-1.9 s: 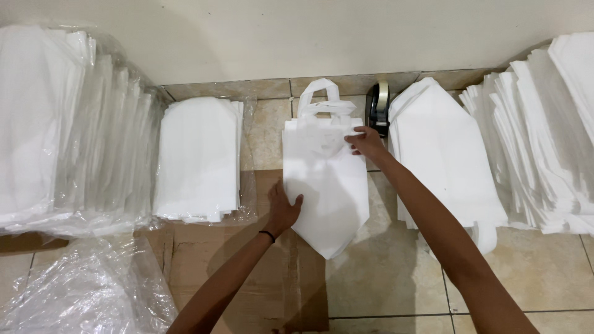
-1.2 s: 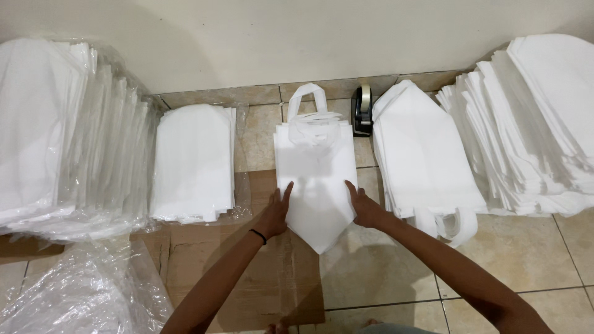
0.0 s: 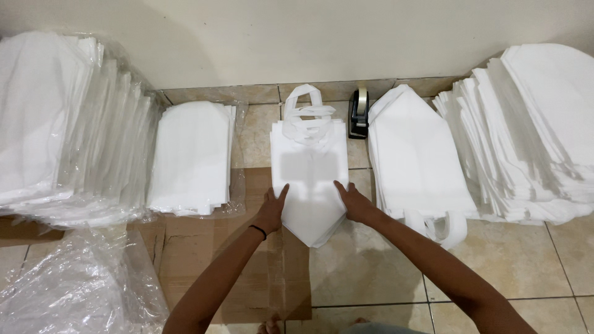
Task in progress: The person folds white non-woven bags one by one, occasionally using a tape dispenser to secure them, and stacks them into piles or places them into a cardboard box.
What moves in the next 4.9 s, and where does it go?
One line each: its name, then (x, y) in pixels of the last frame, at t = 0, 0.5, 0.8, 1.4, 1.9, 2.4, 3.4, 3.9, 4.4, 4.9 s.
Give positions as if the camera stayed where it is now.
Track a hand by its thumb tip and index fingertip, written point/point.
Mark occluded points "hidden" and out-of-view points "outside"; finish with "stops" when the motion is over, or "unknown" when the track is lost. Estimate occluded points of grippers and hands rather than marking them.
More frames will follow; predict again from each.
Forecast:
left hand: (274, 221)/(286, 184) (275, 217)/(287, 182) (276, 216)/(287, 182) (281, 224)/(286, 191) (294, 219)/(299, 212) (297, 206)/(296, 209) (302, 209)/(296, 208) (301, 204)/(297, 205) (301, 205)/(297, 208) (299, 215)/(298, 208)
right hand: (353, 214)/(336, 182) (352, 215)/(334, 182) (352, 214)/(333, 182) (336, 231)/(318, 203) (326, 216)/(325, 215) (327, 204)/(326, 205) (323, 207)/(323, 207) (322, 214)/(330, 202) (325, 229)/(320, 221) (325, 212)/(323, 210)

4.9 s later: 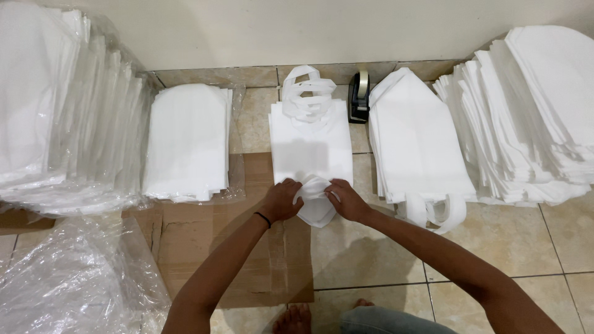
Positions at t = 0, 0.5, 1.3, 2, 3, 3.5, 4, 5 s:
right hand: (327, 194)/(324, 192) (325, 197)/(330, 186) (327, 192)/(326, 190) (329, 211)/(324, 203) (325, 205)/(326, 204) (329, 198)/(328, 198) (333, 225)/(324, 210) (330, 195)/(332, 192)

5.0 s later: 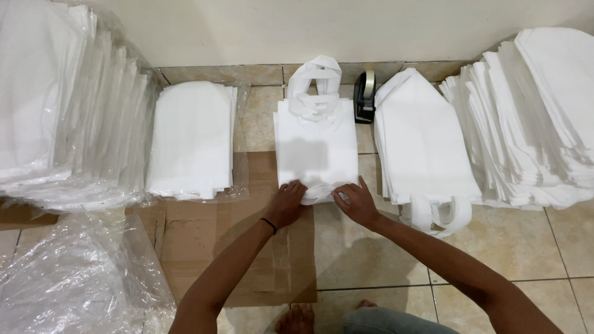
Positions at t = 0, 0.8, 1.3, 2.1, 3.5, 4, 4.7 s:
stack of white non-woven bags: (317, 152) (315, 154) (314, 155) (314, 157) (274, 136) stops
left hand: (303, 204)/(306, 190) (287, 210)/(289, 163) (278, 197)/(292, 167) (278, 195)/(290, 167) (245, 180)/(250, 149) (248, 186)/(253, 148) (254, 184)/(253, 152)
right hand: (334, 195)/(335, 192) (357, 206)/(352, 157) (354, 199)/(345, 154) (351, 196)/(344, 158) (311, 171)/(304, 138) (309, 175)/(307, 137) (307, 178)/(314, 143)

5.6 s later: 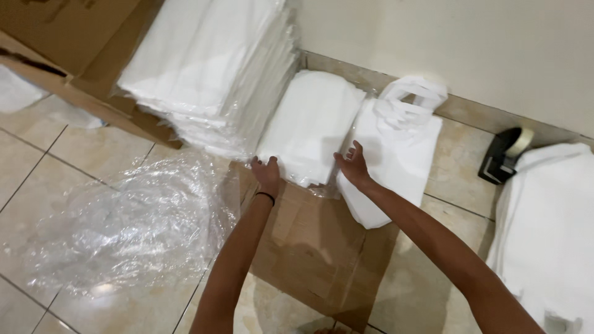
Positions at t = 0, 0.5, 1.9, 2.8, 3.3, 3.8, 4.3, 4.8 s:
plastic-wrapped pack of white bags: (312, 127) (310, 124) (204, 39) (184, 17) (171, 25) (178, 22) (184, 25) (192, 27)
left hand: (275, 156)/(256, 157) (287, 154)/(285, 157) (159, 69)/(148, 104) (142, 81)/(131, 92) (132, 85)/(91, 76) (158, 43)/(133, 25) (198, 34)/(173, 21) (210, 44)/(182, 27)
right hand: (335, 154)/(356, 142) (316, 132)/(330, 139) (237, 48)/(247, 57) (222, 46)/(239, 28) (206, 48)/(227, 16) (187, 23)/outside (195, 11)/outside (204, 17)/outside

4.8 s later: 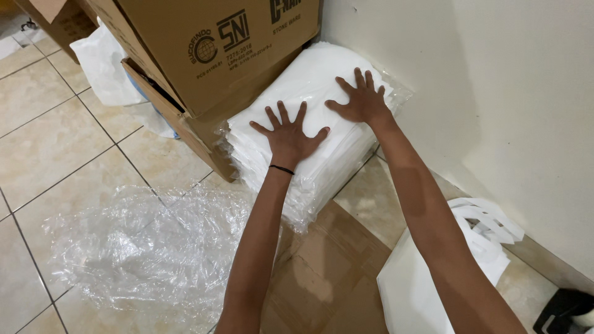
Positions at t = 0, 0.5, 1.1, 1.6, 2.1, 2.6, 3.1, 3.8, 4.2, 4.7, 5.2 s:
stack of white non-woven bags: (422, 278) (422, 278) (422, 278) (422, 278) (422, 278) (456, 297) (452, 291) (443, 286) (416, 262) (407, 246) (398, 238)
plastic-wrapped pack of white bags: (312, 108) (313, 107) (321, 107) (324, 124) stops
left hand: (326, 130)/(303, 104) (328, 131)/(304, 104) (335, 133)/(307, 105) (402, 138)/(404, 112) (476, 273)/(475, 247) (382, 294)/(410, 261) (381, 284)/(411, 262) (375, 282)/(405, 260) (351, 256)/(378, 236) (341, 247)/(373, 222) (376, 235)/(377, 228)
right hand: (324, 101)/(337, 78) (327, 103)/(339, 80) (334, 101)/(349, 74) (401, 133)/(410, 97) (541, 286)/(570, 257) outside outside/(487, 312) outside/(471, 305) (422, 321)/(443, 280) (411, 298)/(433, 264) (441, 309)/(464, 284)

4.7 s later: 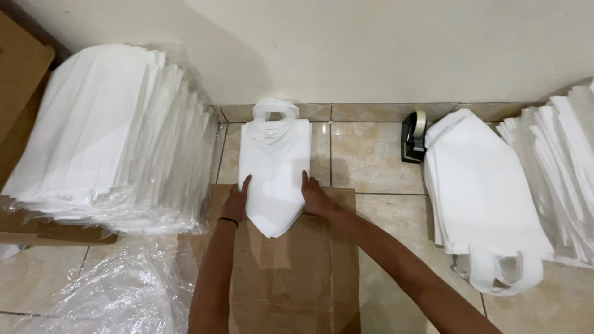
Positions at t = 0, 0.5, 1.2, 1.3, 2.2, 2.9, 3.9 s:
white non-woven bag: (483, 186) (483, 186) (483, 186) (489, 187) (440, 173) (369, 206) (369, 202)
left hand: (242, 212)/(248, 175) (265, 182)/(263, 176) (434, 228)/(465, 215) (441, 229)/(468, 218) (379, 152)/(383, 160) (338, 194)/(312, 185) (340, 215)/(340, 193)
right hand: (307, 207)/(304, 171) (326, 198)/(333, 168) (465, 228)/(486, 206) (464, 231)/(487, 210) (507, 135)/(480, 147) (395, 211)/(411, 200) (460, 232)/(472, 212)

